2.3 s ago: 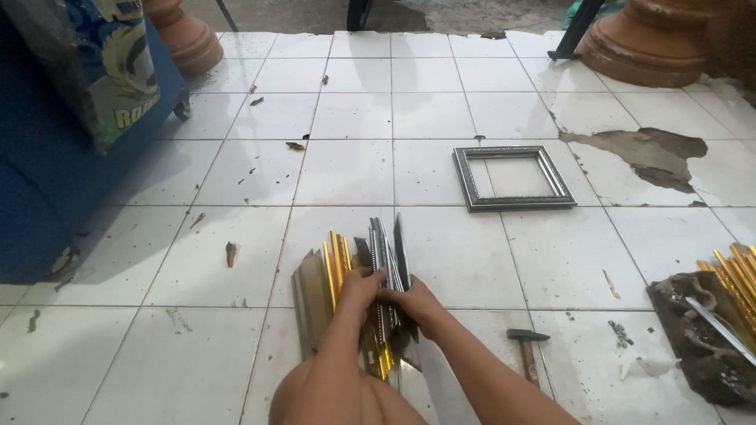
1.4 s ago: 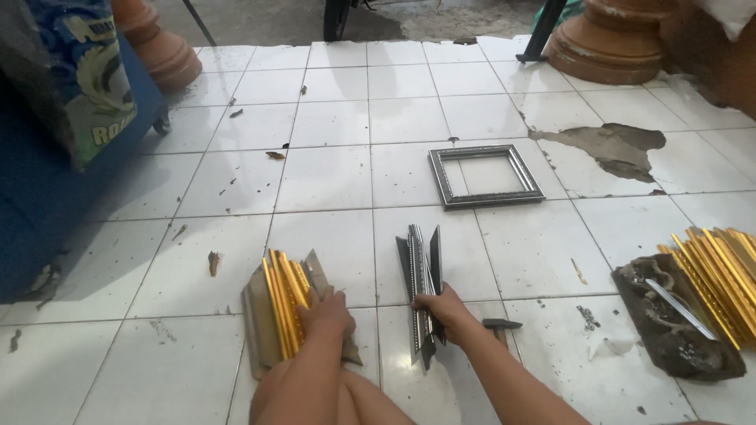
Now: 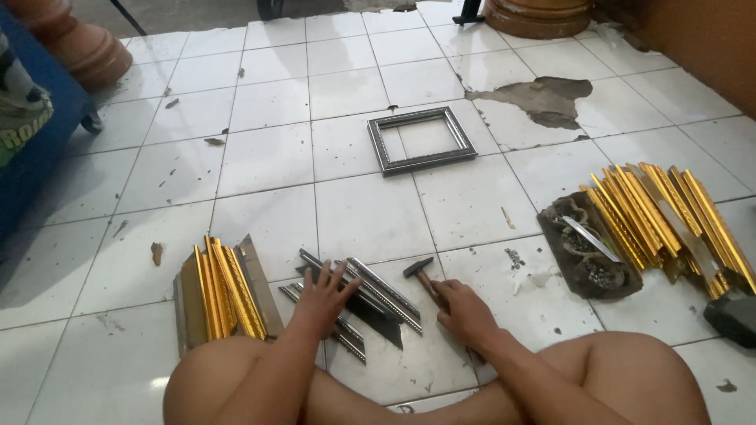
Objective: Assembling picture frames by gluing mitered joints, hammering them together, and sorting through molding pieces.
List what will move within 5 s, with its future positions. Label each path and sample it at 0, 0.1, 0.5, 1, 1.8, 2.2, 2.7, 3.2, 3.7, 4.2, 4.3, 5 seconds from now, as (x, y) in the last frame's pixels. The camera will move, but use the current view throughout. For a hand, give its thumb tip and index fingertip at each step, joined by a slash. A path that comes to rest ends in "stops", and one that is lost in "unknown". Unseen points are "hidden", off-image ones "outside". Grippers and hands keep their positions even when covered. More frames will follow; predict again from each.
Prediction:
bunch of silver molding strips: (354, 301) (356, 301) (369, 331) (367, 339) (358, 346) stops
long silver molding strip: hidden hidden hidden hidden (395, 264) (358, 245) (363, 254) (360, 250) (363, 255) (373, 267) stops
short silver molding strip: hidden hidden hidden hidden (398, 310) (386, 311) (385, 325) (423, 234) (447, 235) (433, 225) stops
wooden-handled hammer: (435, 293) (428, 292) (428, 300) (431, 309) stops
left hand: (326, 325)/(361, 278) (344, 319)/(383, 283) (386, 360)/(404, 312) (391, 324)/(394, 306) (396, 278)/(390, 267) (365, 248)/(343, 243) (371, 255)/(358, 264) (413, 259)/(412, 240) (391, 285)/(402, 269) (414, 284)/(418, 268) stops
right hand: (441, 313)/(433, 283) (442, 309)/(426, 285) (442, 312)/(426, 288) (432, 359)/(424, 322) (459, 259)/(463, 247) (422, 319)/(401, 293) (413, 335)/(415, 321) (452, 245)/(459, 246) (447, 262)/(457, 253) (436, 256)/(444, 270) stops

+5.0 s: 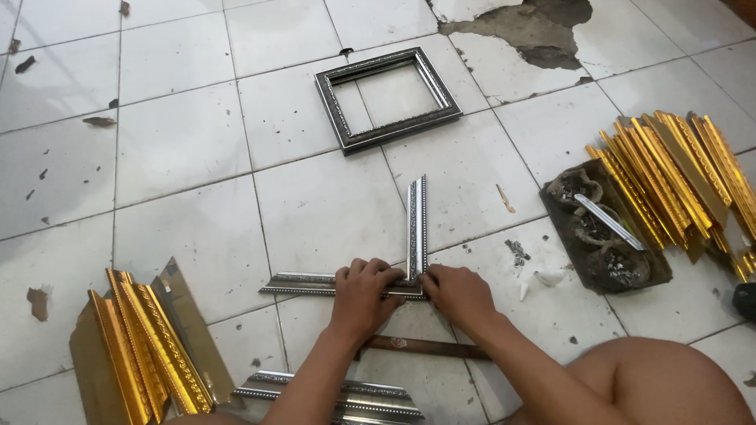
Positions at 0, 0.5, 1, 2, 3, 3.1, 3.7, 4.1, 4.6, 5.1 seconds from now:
short silver molding strip: (417, 234) (411, 234) (410, 235) (410, 235) (404, 233) stops
small white glue bottle: (549, 277) (549, 277) (549, 277) (549, 277) (541, 272) (509, 273) (448, 294) (438, 294) (440, 303) (439, 312)
left hand: (399, 299)/(400, 276) (400, 300)/(396, 280) (401, 299)/(397, 277) (390, 296)/(419, 282) stops
right hand: (425, 276)/(430, 285) (422, 280)/(426, 287) (421, 280)/(426, 285) (435, 308)/(420, 297) (539, 277)/(550, 268) (503, 278)/(516, 267) (441, 300)/(450, 286) (428, 297)/(434, 289) (443, 315)/(445, 297) (435, 322)/(443, 312)

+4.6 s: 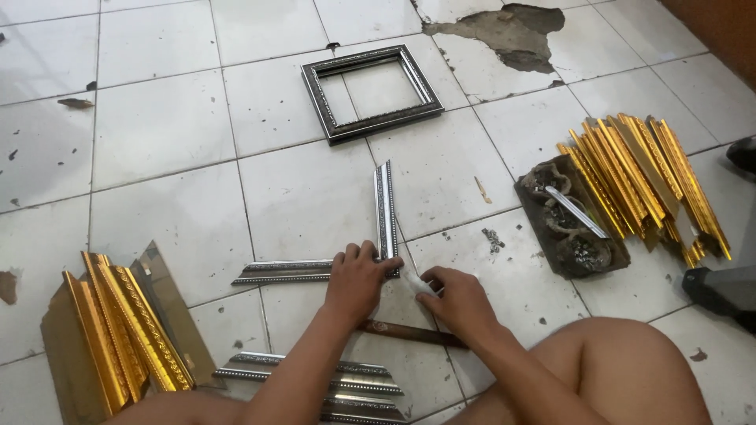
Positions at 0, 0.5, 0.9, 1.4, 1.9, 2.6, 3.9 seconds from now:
small white glue bottle: (422, 286) (420, 294) (420, 292) (420, 291) (438, 271) (438, 255) (438, 255)
left hand: (385, 274)/(401, 262) (383, 275)/(400, 261) (383, 274)/(400, 261) (382, 275)/(400, 261) (380, 274)/(400, 266) (379, 273)/(397, 263) (364, 279)/(395, 260)
right hand: (424, 296)/(426, 279) (416, 302)/(424, 294) (416, 300)/(424, 293) (413, 297)/(423, 290) (430, 277)/(438, 266) (446, 275)/(458, 260) (409, 275)/(419, 277)

